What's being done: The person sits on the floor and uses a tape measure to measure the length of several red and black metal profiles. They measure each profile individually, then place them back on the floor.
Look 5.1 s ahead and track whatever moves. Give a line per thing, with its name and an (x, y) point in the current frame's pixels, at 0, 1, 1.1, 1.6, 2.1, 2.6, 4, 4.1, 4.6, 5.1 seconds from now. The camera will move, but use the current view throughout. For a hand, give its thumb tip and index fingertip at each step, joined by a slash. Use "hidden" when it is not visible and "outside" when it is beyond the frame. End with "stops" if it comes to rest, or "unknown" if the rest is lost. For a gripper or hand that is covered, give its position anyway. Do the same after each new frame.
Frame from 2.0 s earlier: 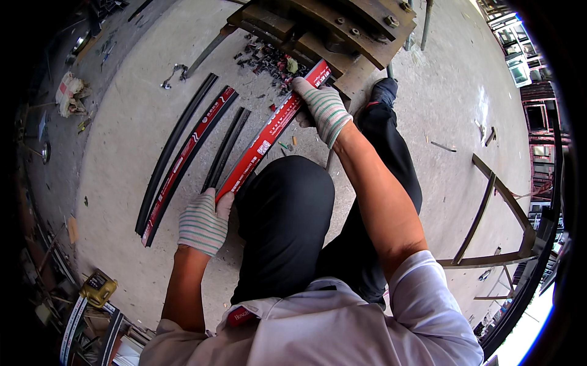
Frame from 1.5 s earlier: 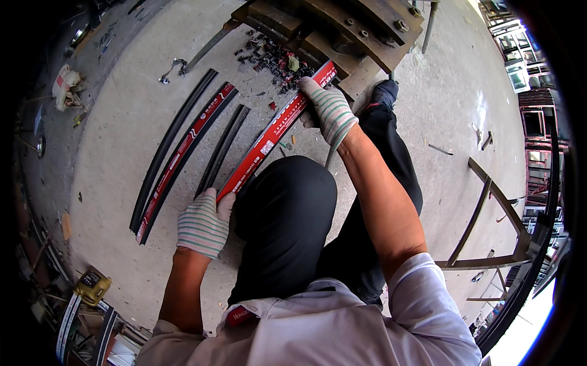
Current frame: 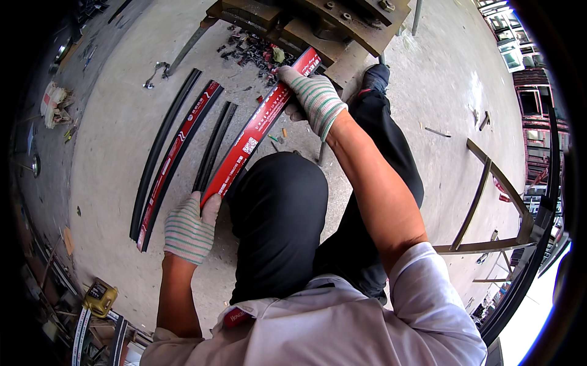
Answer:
red and black metal profile: (255, 131) (258, 136) (259, 136) (255, 130) (260, 132) (262, 135) (256, 134) (257, 130) (255, 124) (244, 121)
left hand: (215, 196)/(196, 200) (224, 200)/(208, 208) (223, 199)/(210, 211) (216, 193)/(201, 203) (223, 196)/(207, 207) (212, 206)/(202, 199) (216, 196)/(211, 185) (218, 194)/(213, 181) (222, 178)/(211, 182) (209, 170)/(194, 174)
right hand: (280, 69)/(282, 90) (283, 68)/(286, 90) (284, 69)/(286, 91) (281, 69)/(284, 79) (282, 69)/(287, 80) (299, 103)/(280, 84) (277, 91)/(279, 92) (278, 85)/(281, 89) (282, 75)/(282, 80) (288, 70)/(281, 76)

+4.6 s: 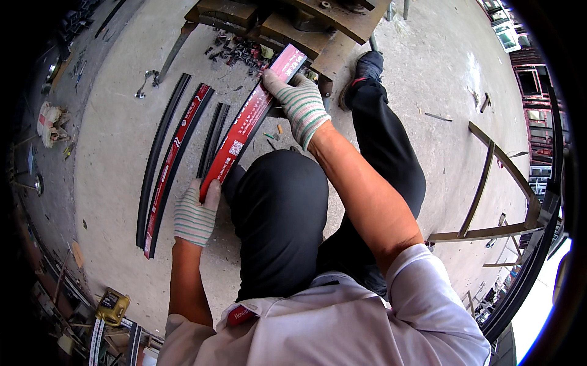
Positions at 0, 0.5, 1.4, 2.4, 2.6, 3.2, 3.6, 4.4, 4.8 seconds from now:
red and black metal profile: (244, 125) (232, 124) (213, 139) (210, 137) (208, 136) (213, 139) (215, 140) (228, 146) (231, 146)
left hand: (217, 183)/(207, 188) (202, 177)/(189, 181) (184, 176)/(171, 191) (176, 174)/(164, 191) (176, 171)/(160, 187) (180, 174)/(172, 193) (186, 176)/(170, 192) (209, 180)/(193, 186) (215, 181)/(201, 187)
right hand: (266, 73)/(268, 77) (272, 67)/(266, 74) (280, 62)/(267, 71) (278, 59)/(263, 71) (278, 59)/(262, 70) (279, 56)/(264, 68) (280, 57)/(262, 70) (286, 56)/(266, 69) (285, 55)/(268, 66)

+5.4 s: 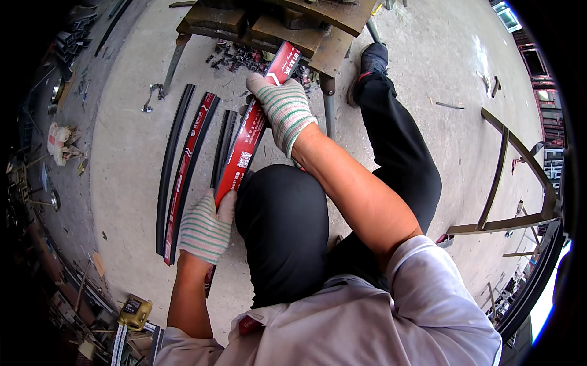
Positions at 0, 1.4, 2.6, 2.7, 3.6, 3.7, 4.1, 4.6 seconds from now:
red and black metal profile: (241, 157) (224, 153) (242, 161) (242, 160) (250, 160) (251, 159) (255, 160) (256, 162)
left hand: (231, 193)/(214, 197) (210, 186)/(196, 197) (236, 194)/(223, 199) (236, 194)/(223, 199) (245, 189)/(228, 196) (246, 190)/(229, 196) (247, 193)/(234, 199) (248, 197)/(234, 202)
right hand: (248, 77)/(258, 86) (248, 72)/(254, 80) (252, 81)/(257, 88) (253, 80)/(258, 88) (255, 86)/(265, 87) (254, 86)/(266, 88) (258, 83)/(268, 88) (260, 79)/(266, 86)

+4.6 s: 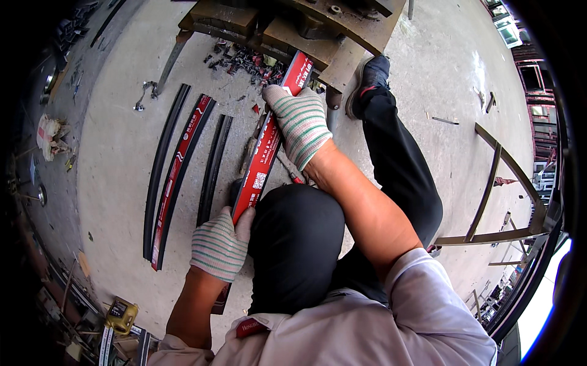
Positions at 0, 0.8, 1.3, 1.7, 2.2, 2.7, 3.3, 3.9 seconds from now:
red and black metal profile: (257, 177) (253, 175) (253, 176) (253, 175) (250, 175) (251, 175) (252, 176) (247, 167)
left hand: (246, 212)/(230, 214) (241, 210)/(230, 209) (232, 247)/(237, 265) (230, 244)/(234, 266) (228, 244)/(231, 265) (227, 246)/(227, 265) (230, 250)/(229, 270) (229, 227)/(229, 246)
right hand: (266, 88)/(271, 95) (268, 85)/(268, 96) (269, 86)/(269, 95) (277, 67)/(273, 77) (279, 62)/(274, 68) (279, 62)/(274, 67) (280, 62)/(277, 69) (260, 85)/(263, 94)

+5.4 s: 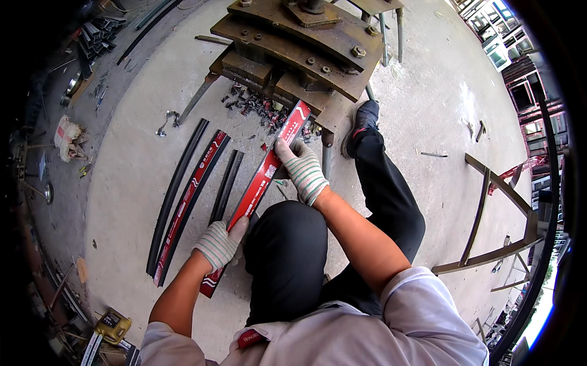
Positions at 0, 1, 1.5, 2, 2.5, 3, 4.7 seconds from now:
red and black metal profile: (259, 184) (257, 195) (261, 236) (261, 236) (261, 236) (261, 236) (243, 197)
long metal press lever: hidden hidden hidden (548, 142) (499, 171) (456, 174) hidden
left hand: (246, 220)/(238, 240) (244, 205)/(233, 217) unknown

